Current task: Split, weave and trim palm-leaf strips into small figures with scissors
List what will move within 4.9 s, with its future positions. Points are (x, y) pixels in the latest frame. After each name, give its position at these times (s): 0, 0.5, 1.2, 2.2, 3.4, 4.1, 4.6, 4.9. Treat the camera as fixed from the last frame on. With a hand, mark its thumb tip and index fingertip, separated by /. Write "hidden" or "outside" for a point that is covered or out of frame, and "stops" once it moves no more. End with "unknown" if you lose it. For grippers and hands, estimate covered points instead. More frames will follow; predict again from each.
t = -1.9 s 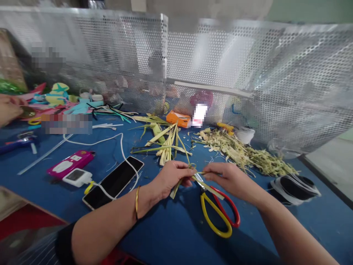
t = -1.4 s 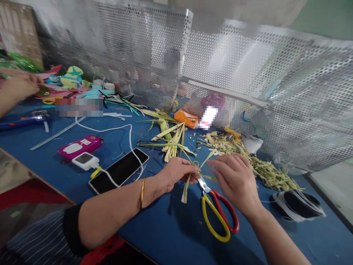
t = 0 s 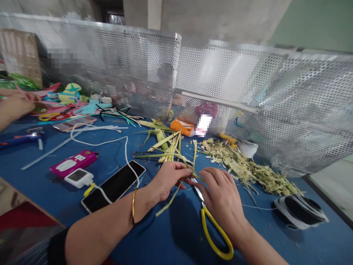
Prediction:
woven palm-leaf strip figure: (192, 173) (191, 174) (199, 182) (203, 192) (197, 181) (203, 195) (204, 200) (200, 186)
left hand: (193, 171)/(194, 173) (196, 176)/(193, 174) (203, 178)/(199, 188) (205, 191)/(202, 201) (200, 172)/(201, 184) (206, 193)/(204, 202) (211, 207)/(206, 216) (205, 182)/(204, 192)
right hand: (199, 183)/(196, 180) (206, 184)/(207, 196) (202, 173)/(203, 183) (199, 179)/(201, 186) (208, 172)/(209, 182) (206, 173)/(211, 184) (200, 181)/(201, 189) (208, 173)/(206, 175)

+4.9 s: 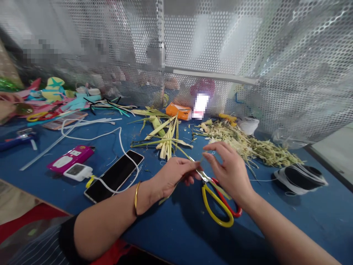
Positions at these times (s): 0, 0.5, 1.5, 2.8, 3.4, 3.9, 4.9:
woven palm-leaf strip figure: (197, 166) (191, 162) (192, 160) (196, 170) (195, 167) (192, 166) (194, 161)
left hand: (202, 162)/(202, 172) (196, 159)/(192, 166) (195, 162)/(196, 163) (203, 176)/(199, 185) (199, 163)/(198, 175) (196, 163)/(195, 170) (197, 160)/(197, 161)
right hand: (204, 153)/(202, 156) (200, 165)/(205, 176) (188, 181)/(184, 184) (194, 162)/(193, 166) (201, 155)/(198, 152) (194, 172)/(198, 183) (198, 163)/(194, 168)

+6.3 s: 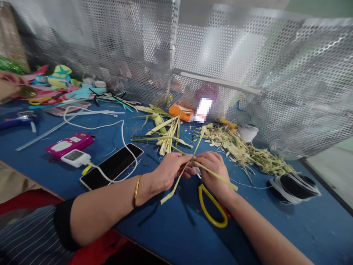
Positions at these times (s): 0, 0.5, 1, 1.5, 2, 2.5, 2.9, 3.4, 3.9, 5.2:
woven palm-leaf strip figure: (192, 159) (197, 166) (193, 158) (191, 161) (194, 140) (192, 144) (189, 151) (198, 173) (189, 164) (191, 161)
left hand: (192, 155)/(196, 160) (201, 165)/(200, 172) (193, 158)/(198, 161) (193, 160)/(196, 158) (188, 145)/(199, 139) (193, 148)/(197, 141) (194, 151)/(194, 152) (206, 181)/(203, 190) (198, 158)/(192, 168) (197, 168)/(197, 167)
right hand: (198, 161)/(192, 162) (198, 159)/(200, 166) (207, 155)/(203, 156) (187, 181)/(186, 186) (209, 162)/(203, 161) (208, 166)/(201, 165) (190, 181)/(185, 178) (199, 162)/(196, 162) (192, 179)/(186, 179) (182, 180)/(179, 181)

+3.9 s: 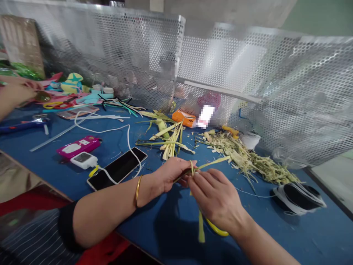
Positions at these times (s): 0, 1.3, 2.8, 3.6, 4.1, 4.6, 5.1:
woven palm-leaf strip figure: (192, 169) (194, 167) (197, 170) (193, 159) (194, 161) (196, 165) (197, 166)
left hand: (201, 164)/(195, 173) (200, 174)/(200, 173) (198, 172)/(195, 169) (194, 160)/(190, 159) (194, 163)/(191, 161) (197, 167)/(194, 162) (196, 168)/(194, 162)
right hand: (195, 184)/(189, 184) (185, 185)/(181, 186) (207, 163)/(203, 167) (210, 166)/(207, 161) (205, 169)/(199, 167) (207, 160)/(206, 167) (205, 166)/(209, 175)

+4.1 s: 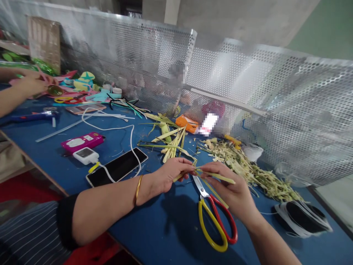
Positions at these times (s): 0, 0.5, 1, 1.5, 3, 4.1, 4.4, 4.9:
woven palm-leaf strip figure: (195, 167) (197, 171) (198, 172) (199, 174) (204, 191) (204, 200) (199, 177) (198, 178)
left hand: (195, 169)/(192, 167) (198, 173)/(195, 168) (197, 174)/(195, 168) (197, 176)/(195, 171) (201, 196)/(206, 195) (208, 209)/(200, 211) (206, 180)/(199, 185) (206, 183)/(200, 189)
right hand: (206, 176)/(200, 173) (208, 167)/(207, 175) (206, 173)/(210, 183) (205, 176)/(208, 185) (202, 171)/(207, 181) (210, 164)/(210, 174) (223, 160)/(222, 163) (204, 168)/(205, 176)

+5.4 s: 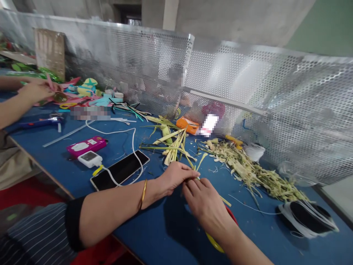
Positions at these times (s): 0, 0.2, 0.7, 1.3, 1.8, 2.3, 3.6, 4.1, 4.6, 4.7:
woven palm-leaf strip figure: (196, 174) (197, 173) (196, 172) (195, 169) (195, 171) (199, 181) (197, 164) (197, 167) (196, 165) (196, 164)
left hand: (202, 175)/(195, 179) (204, 176)/(198, 179) (202, 171)/(199, 172) (199, 167)/(195, 173) (200, 165)/(197, 175) (207, 182)/(200, 187) (202, 168)/(203, 165) (202, 170)/(201, 166) (201, 167)/(200, 166) (199, 166)/(200, 165)
right hand: (188, 189)/(183, 188) (191, 186)/(186, 191) (186, 203)/(179, 208) (201, 178)/(199, 185) (203, 168)/(203, 176) (207, 167)/(208, 179) (204, 176)/(203, 181) (197, 180)/(196, 188) (196, 181)/(195, 190) (199, 178)/(200, 181)

